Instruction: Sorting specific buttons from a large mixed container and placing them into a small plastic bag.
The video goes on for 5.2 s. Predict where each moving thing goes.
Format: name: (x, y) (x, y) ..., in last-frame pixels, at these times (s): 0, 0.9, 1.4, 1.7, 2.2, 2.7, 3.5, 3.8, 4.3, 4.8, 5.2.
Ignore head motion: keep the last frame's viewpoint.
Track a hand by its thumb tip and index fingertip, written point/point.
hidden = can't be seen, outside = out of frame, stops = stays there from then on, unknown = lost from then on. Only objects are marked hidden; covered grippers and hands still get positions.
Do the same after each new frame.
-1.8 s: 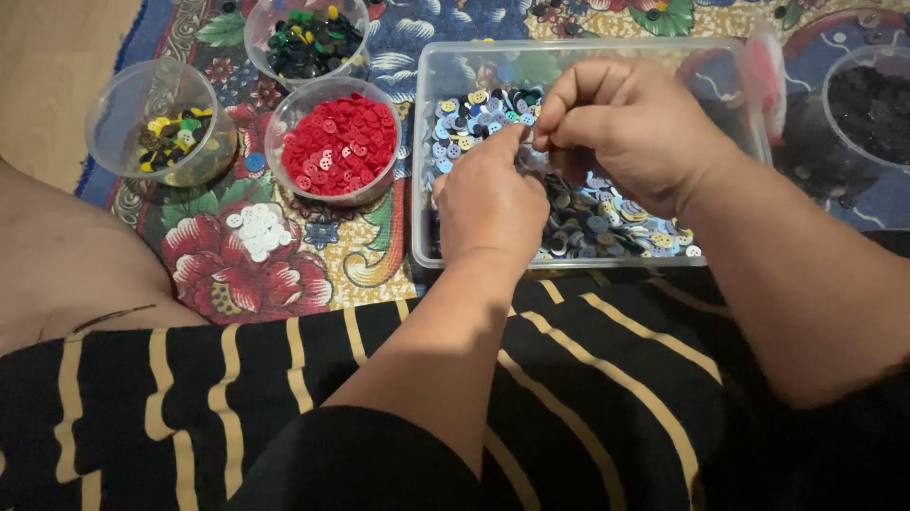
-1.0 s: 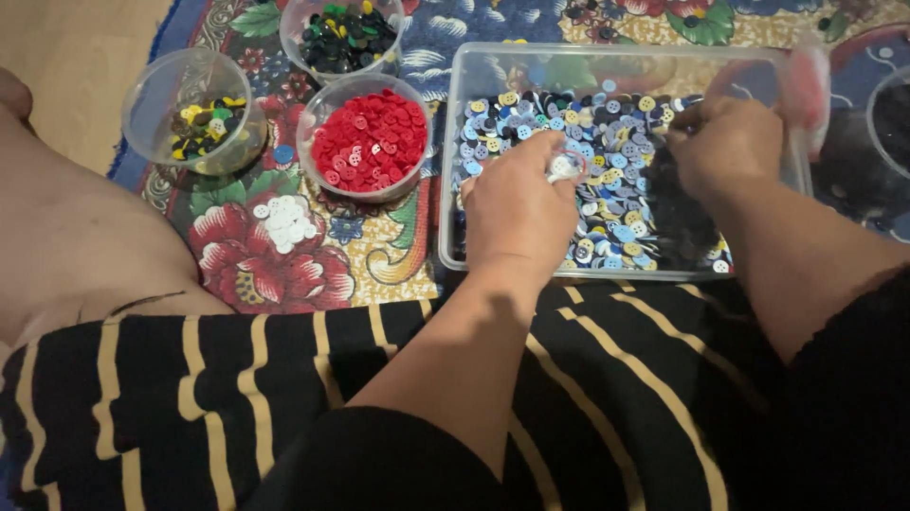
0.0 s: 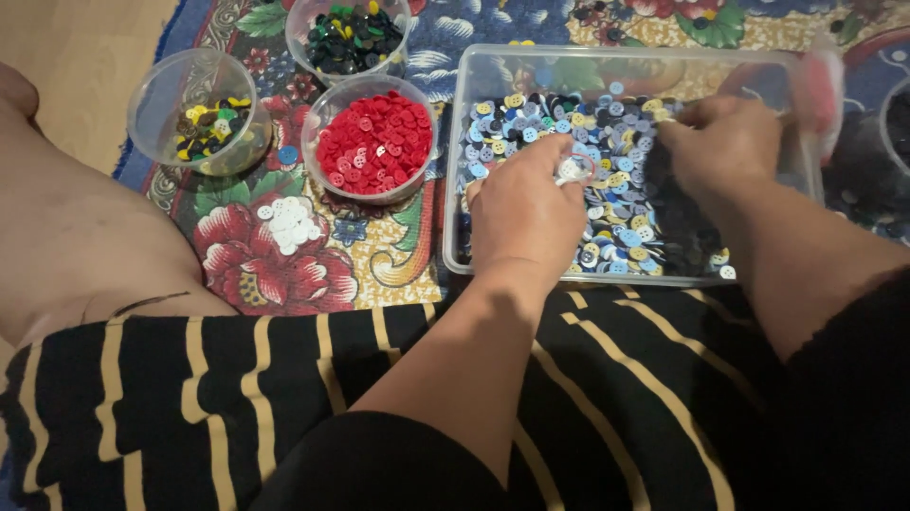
small zip bag of white buttons: (573, 169) (564, 171) (570, 161) (573, 152) (489, 133) (503, 147) (533, 155) (549, 158) (554, 172) (549, 159) (557, 161)
left hand: (573, 188)/(569, 149) (566, 189)/(565, 144) (565, 190)/(559, 157) (588, 188)/(553, 131) (498, 139)/(481, 117) (523, 162)/(495, 139) (567, 163)/(528, 181) (564, 177)/(536, 175) (551, 187)/(542, 183) (578, 170)/(551, 152) (588, 168)/(559, 148)
right hand: (672, 133)/(680, 130) (566, 164)/(562, 184) (591, 134)/(605, 158) (603, 107)/(613, 133) (544, 208)/(551, 147) (682, 145)/(670, 114) (619, 133)/(625, 127) (575, 126)/(571, 127) (566, 177)/(554, 176) (643, 106)/(640, 102) (664, 151)/(663, 130)

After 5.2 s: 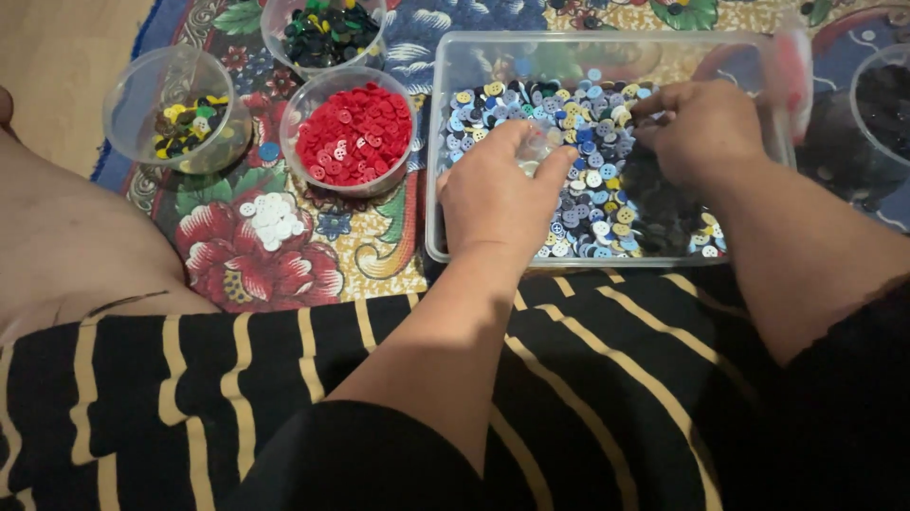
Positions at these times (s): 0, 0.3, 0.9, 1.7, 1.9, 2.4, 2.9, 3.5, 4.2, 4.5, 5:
left hand: (565, 153)/(537, 134) (564, 151)/(535, 142) (563, 154)/(537, 144) (565, 153)/(544, 149) (563, 157)/(541, 147) (559, 156)/(533, 133) (551, 163)/(534, 133) (556, 162)/(534, 132) (554, 165)/(538, 137) (561, 166)/(541, 140) (550, 164)/(534, 142)
right hand: (644, 136)/(642, 115) (658, 98)/(650, 99) (634, 102)/(625, 102) (605, 160)/(611, 150) (603, 158)/(603, 149) (607, 148)/(606, 142) (563, 116)/(559, 117) (594, 155)/(593, 148) (682, 106)/(678, 98) (624, 126)/(641, 116) (580, 116)/(576, 111)

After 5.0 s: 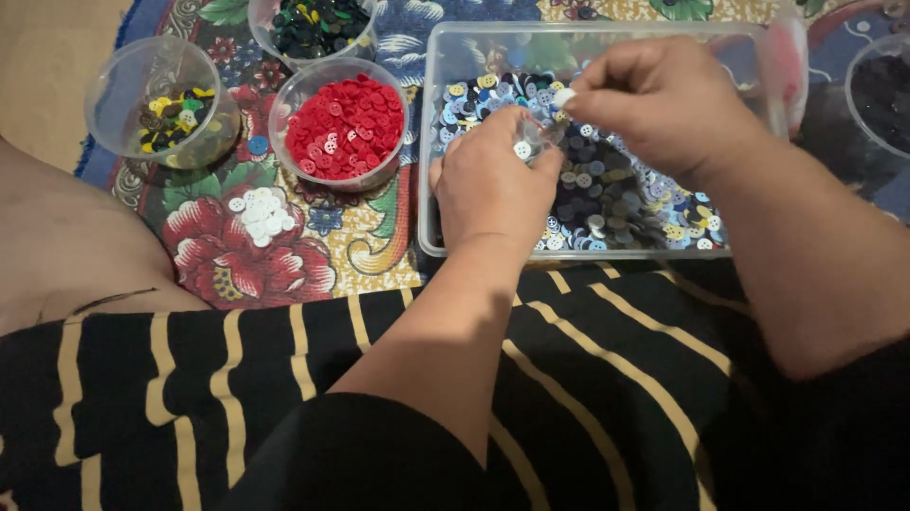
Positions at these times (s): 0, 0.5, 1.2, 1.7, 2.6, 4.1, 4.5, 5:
small zip bag of white buttons: (530, 141) (530, 141) (530, 143) (530, 143) (536, 138) (554, 120) (539, 127) (489, 113)
left hand: (547, 156)/(531, 134) (553, 149)/(530, 122) (547, 159)/(531, 138) (548, 158)/(532, 140) (545, 161)/(528, 126) (521, 147)/(514, 122) (541, 148)/(529, 129) (498, 136)/(480, 114)
right hand: (577, 108)/(574, 103) (643, 113)/(626, 92) (581, 96)/(578, 95) (600, 152)/(595, 144) (560, 104)/(551, 108) (592, 79)/(589, 79) (570, 89)/(565, 90) (558, 166)/(543, 134)

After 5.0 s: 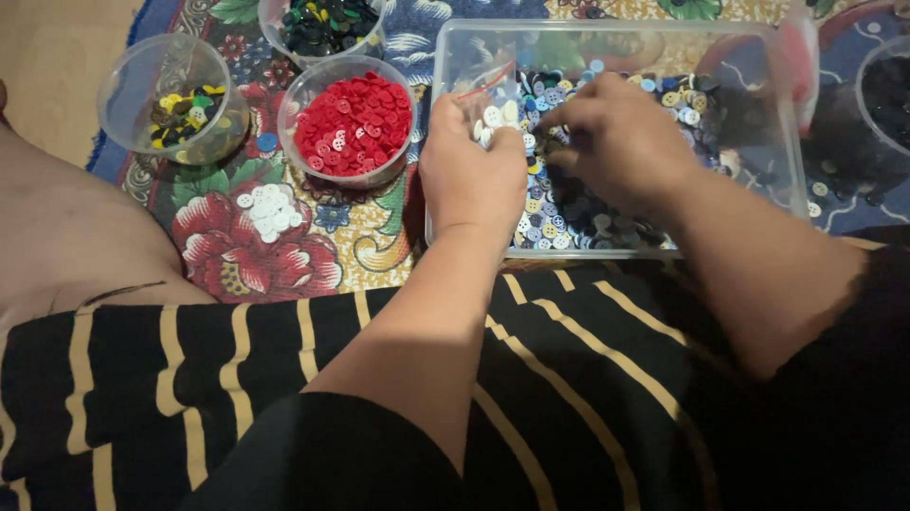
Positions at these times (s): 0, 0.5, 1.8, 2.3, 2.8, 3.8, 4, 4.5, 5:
small zip bag of white buttons: (492, 111) (493, 114) (516, 143) (491, 124) hidden hidden hidden (531, 146) (533, 150)
left hand: (500, 134)/(483, 111) (504, 119)/(495, 125) (526, 166)/(534, 144) (496, 133)/(494, 120) (481, 139)/(484, 126) (515, 152)/(504, 142) (506, 155)/(505, 146) (507, 129)/(514, 130) (507, 115)/(514, 124)
right hand: (562, 163)/(546, 131) (550, 137)/(549, 136) (531, 159)/(521, 159) (527, 123)/(500, 92) (566, 143)/(575, 133) (501, 124)/(505, 130) (504, 141)/(497, 140) (558, 102)/(554, 96) (552, 121)/(551, 124)

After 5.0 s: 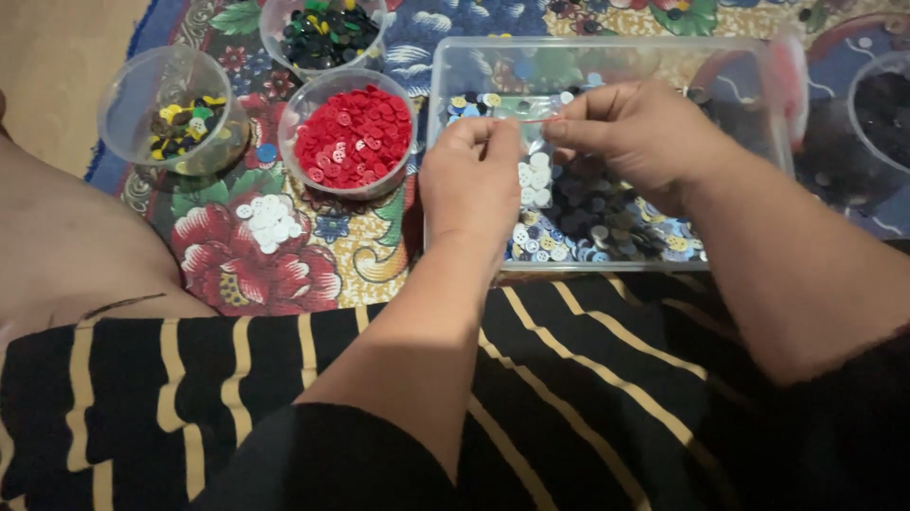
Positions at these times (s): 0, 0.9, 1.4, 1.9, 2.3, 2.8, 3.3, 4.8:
small zip bag of white buttons: (533, 163) (536, 174) (525, 166) (523, 118) (532, 123) (513, 110) (461, 133) hidden
pack of red-striped zip bags: (788, 85) (788, 85) (788, 85) (788, 85) (788, 85) (788, 85) (788, 85) outside
left hand: (507, 128)/(513, 137) (540, 131)/(522, 136) (498, 122)/(504, 117) (521, 135)/(503, 126) (516, 132)/(492, 120) (499, 136)/(492, 117) (431, 152)/(426, 133) (584, 163)/(573, 122)
right hand: (552, 133)/(551, 137) (553, 145)/(556, 145) (525, 140)/(531, 147) (528, 156)/(533, 149) (537, 154)/(553, 162) (555, 129)/(559, 133) (519, 171)/(521, 153) (702, 143)/(704, 112)

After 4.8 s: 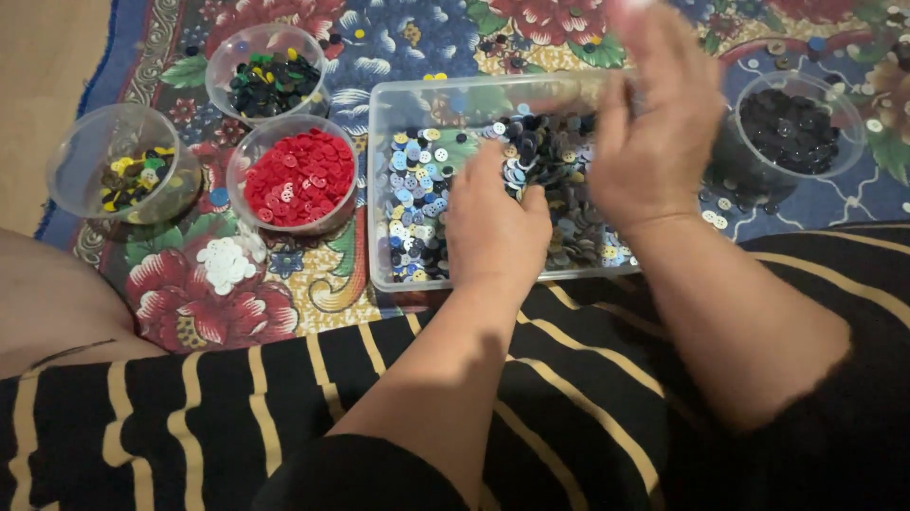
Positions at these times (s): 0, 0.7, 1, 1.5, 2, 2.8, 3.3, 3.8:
pack of red-striped zip bags: (628, 17) (521, 180) (527, 175) (490, 168) (518, 197) (647, 94) (612, 93) (612, 93)
empty clear zip bag: hidden hidden hidden (580, 112) (509, 147) (466, 175) (468, 156) (509, 198)
left hand: (513, 194)/(498, 158) (503, 213)/(496, 157) (501, 217)/(501, 155) (531, 174)/(455, 162) (520, 169)/(517, 180) (471, 177)/(456, 158) (470, 182)/(414, 137) (517, 217)/(517, 177)
right hand: (611, 172)/(610, 144) (534, 182)/(524, 197) (548, 177)/(529, 182) (578, 84)/(621, 97) (539, 129)/(543, 110) (661, 110)/(659, 106) (570, 116)/(569, 128) (523, 181)/(522, 197)

